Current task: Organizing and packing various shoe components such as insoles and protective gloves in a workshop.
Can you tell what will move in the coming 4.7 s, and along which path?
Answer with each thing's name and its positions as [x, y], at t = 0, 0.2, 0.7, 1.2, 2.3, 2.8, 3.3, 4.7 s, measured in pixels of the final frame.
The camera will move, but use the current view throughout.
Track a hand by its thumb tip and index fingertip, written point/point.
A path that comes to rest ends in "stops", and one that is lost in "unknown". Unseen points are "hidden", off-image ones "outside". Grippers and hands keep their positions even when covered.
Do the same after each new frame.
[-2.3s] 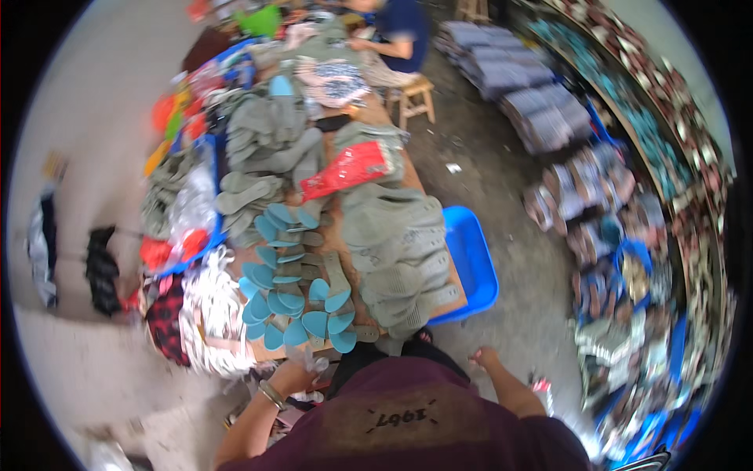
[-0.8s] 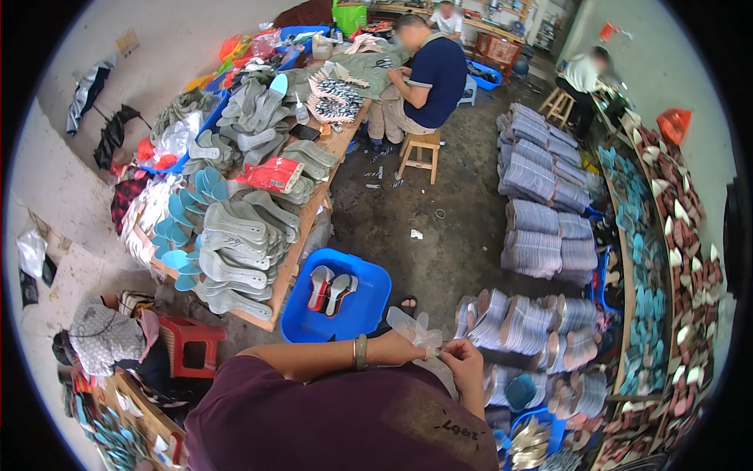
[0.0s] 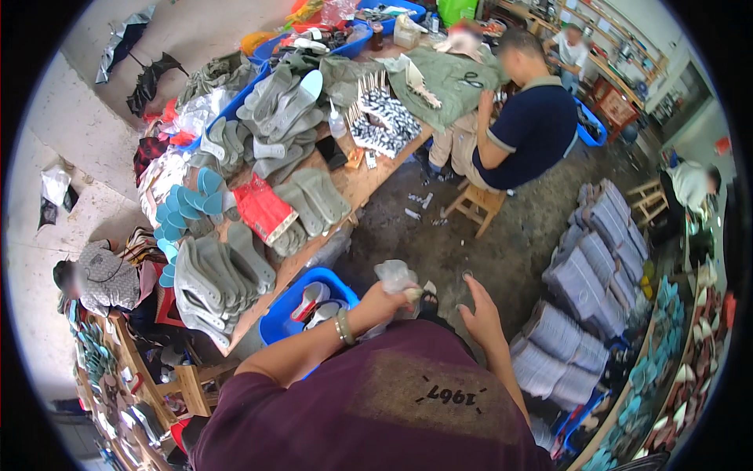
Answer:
small crumpled clear plastic bags: [397, 278] [370, 221] [360, 145] [333, 77] [306, 69] stops
red plastic basket with a clear bag: [335, 14] [335, 14] [335, 14] [335, 14] [340, 14] [343, 11] [339, 2] outside
red plastic basket with a yellow bag: hidden [310, 15] [310, 15] [310, 15] [310, 15] [313, 15] [321, 13] [354, 2]
left hand: [418, 297]/[421, 296] [393, 219]/[399, 219] [379, 141]/[373, 125] [329, 74]/[330, 67] [306, 73]/[297, 61] stops
right hand: [465, 300]/[472, 273] [430, 257]/[417, 234] [378, 144]/[373, 142] [385, 73]/[385, 73] [341, 30]/[350, 28] [355, 20]/[355, 19] [358, 8]/[357, 7] [388, 6]/[391, 8]

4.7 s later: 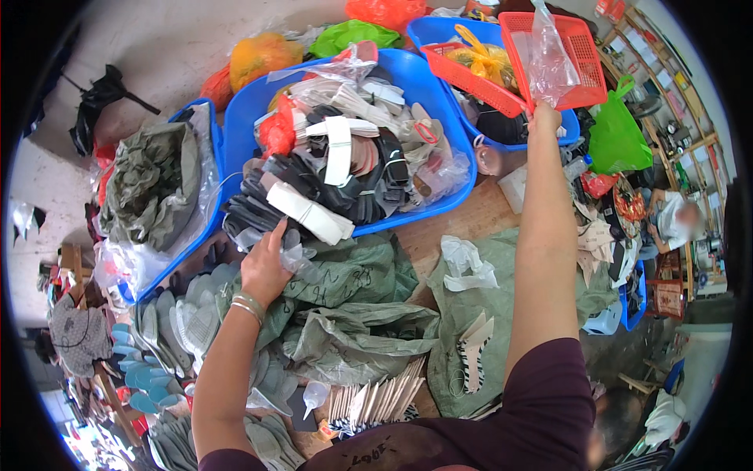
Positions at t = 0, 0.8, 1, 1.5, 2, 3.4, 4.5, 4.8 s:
small crumpled clear plastic bags: [294, 254] [293, 259] [289, 259] [297, 250] [314, 180] [316, 207] [309, 214] [308, 214]
red plastic basket with a clear bag: [553, 61] [502, 71] [493, 66] [497, 73] stops
red plastic basket with a yellow bag: [475, 71] [493, 110] stops
orange-red plastic bag: [278, 127] [278, 127] [278, 127] [278, 127] [278, 127] [289, 128] [242, 142] [242, 142]
long bundle of white straps: [309, 213] [309, 213] [309, 213] [309, 213] [309, 213] [316, 234] stops
T-shaped bundle of white straps: [338, 144] [338, 144] [338, 144] [338, 144] [346, 126] hidden hidden hidden
bundle of black straps: [386, 171] [386, 171] [386, 171] [386, 171] [386, 171] [386, 171] [386, 171] [344, 143]
left hand: [291, 263]/[282, 221] [278, 265]/[270, 225] [285, 263]/[278, 222] [290, 262]/[285, 217] [292, 178]/[294, 172] [304, 202]/[307, 188] stops
right hand: [532, 96]/[533, 99] [489, 101]/[501, 104] [483, 98]/[498, 103] [441, 106]/[457, 83] [318, 162]/[307, 140] [302, 127]/[297, 126] [289, 124]/[283, 110] [352, 101]/[347, 103]

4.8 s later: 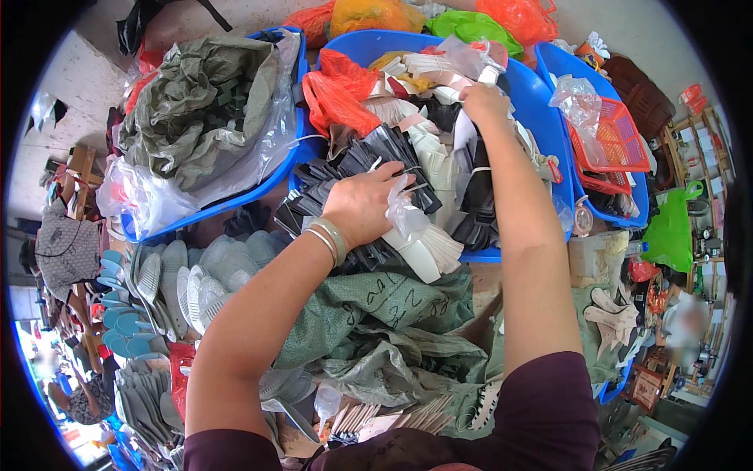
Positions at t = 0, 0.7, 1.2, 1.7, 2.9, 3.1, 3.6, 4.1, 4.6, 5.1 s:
small crumpled clear plastic bags: [405, 214] [396, 213] [397, 213] [394, 214] [366, 206] [368, 205] [379, 203] [397, 188] [445, 424] [333, 466]
bundle of black straps: [468, 147] [484, 120] [492, 108] [494, 106] hidden hidden hidden [451, 125] stops
left hand: [404, 203]/[408, 183] [401, 202]/[404, 184] [406, 200]/[409, 182] [399, 199]/[405, 182] [387, 195]/[398, 181] [388, 194]/[398, 179] [389, 192]/[399, 177] [386, 195]/[397, 166] [431, 441]/[417, 424] outside/[347, 470]
right hand: [471, 100]/[463, 99] [403, 96]/[398, 91] [452, 98]/[449, 99] [461, 89]/[460, 90] [432, 124]/[428, 116] [433, 125]/[429, 113] [435, 119]/[434, 111] [477, 263]/[478, 239] outside/[397, 463] [372, 465]/[370, 459]

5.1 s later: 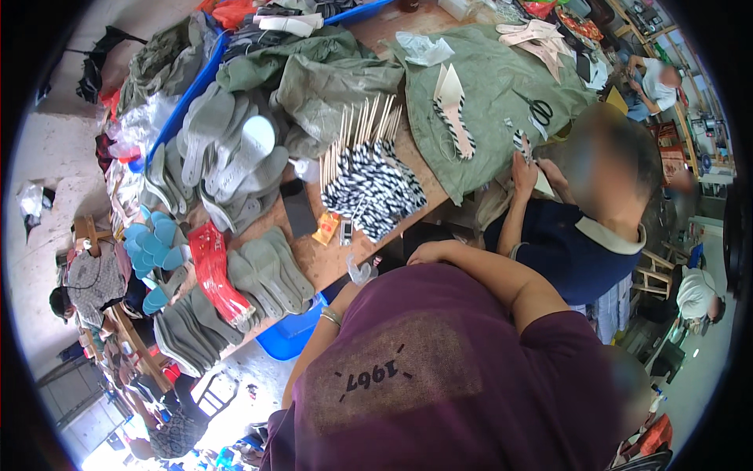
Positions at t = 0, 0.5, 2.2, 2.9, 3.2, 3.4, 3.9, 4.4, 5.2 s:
small crumpled clear plastic bags: [360, 272] [326, 291] [324, 44] [342, 36] stops
black scissors: [537, 111] [542, 109] outside outside outside outside outside outside outside
long bundle of white straps: [289, 24] [289, 24] [271, 28] [278, 23] stops
left hand: [376, 279]/[380, 276] [341, 299]/[343, 292] [318, 44]/[313, 37] [328, 37]/[328, 37] stops
right hand: [410, 270]/[408, 269] [532, 113]/[531, 109] outside outside outside outside outside outside outside

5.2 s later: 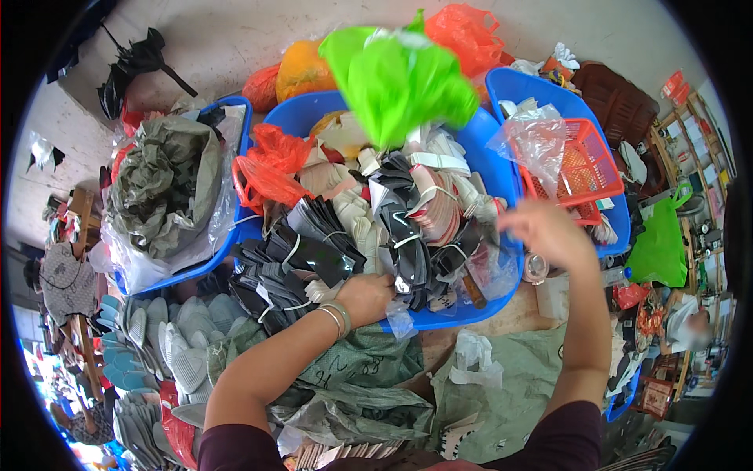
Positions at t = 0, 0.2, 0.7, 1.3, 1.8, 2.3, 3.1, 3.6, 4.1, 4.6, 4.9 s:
small crumpled clear plastic bags: [399, 319] [397, 317] [403, 319] [417, 326] [411, 328] [416, 325] [414, 328] [408, 327] [398, 342] [385, 360] [378, 371]
black scissors: [549, 200] [569, 257] [554, 176] [376, 82] [387, 72] [401, 54] [383, 69] [408, 48] [436, 264] [415, 342] [432, 403]
bright green plastic mailer bag with white label: [398, 82] [376, 136] stops
translucent plastic bag of white pieces: [362, 41] [362, 41] [362, 41] [362, 41] [362, 41] [375, 61] [365, 75] [369, 53] [412, 256] [391, 296] [428, 364]
left hand: [385, 304]/[385, 300] [386, 303]/[382, 299] [388, 303]/[385, 299] [393, 309]/[395, 305] [390, 309]/[391, 305] [396, 312]/[399, 307] [390, 310]/[391, 306] [388, 311]/[388, 306] [377, 282]/[377, 265] [339, 318]/[336, 298] [361, 383]/[358, 350]
right hand: [518, 227]/[505, 218] [573, 270]/[566, 257] [562, 195]/[558, 178] [382, 77]/[382, 74] [392, 73]/[387, 66] [418, 48]/[416, 47] [389, 74]/[384, 64] [413, 35]/[404, 29] [431, 286]/[428, 261] [430, 348]/[424, 328] [437, 398]/[432, 382]

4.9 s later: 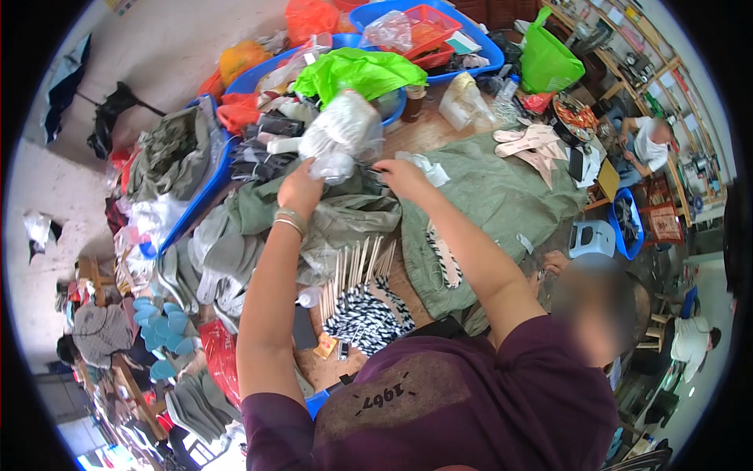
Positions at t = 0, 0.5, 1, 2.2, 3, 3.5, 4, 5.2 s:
small crumpled clear plastic bags: [329, 168] hidden hidden [114, 396] [213, 464] [213, 415] [238, 403] hidden
black scissors: [376, 174] [381, 195] [398, 217] [467, 181] [467, 181] [467, 181] [467, 181] hidden
bright green plastic mailer bag with white label: [356, 74] [356, 74] [356, 74] [364, 34] [294, 324] [279, 330] stops
translucent plastic bag of white pieces: [345, 131] [362, 158] [362, 163] [195, 360] [255, 448] [250, 423] [260, 401] [271, 396]
left hand: [321, 179]/[312, 161] [348, 194]/[333, 160] [358, 170]/[355, 153] [136, 371]/[130, 358] [220, 458]/[222, 452] [222, 414]/[233, 415] [246, 406]/[246, 400] [255, 374]/[248, 368]
right hand: [383, 176]/[374, 169] [387, 195]/[380, 186] [413, 226]/[405, 214] [259, 88]/[257, 80] [343, 356]/[340, 347] [253, 416]/[246, 418] [258, 381]/[245, 375] [266, 376]/[259, 378]

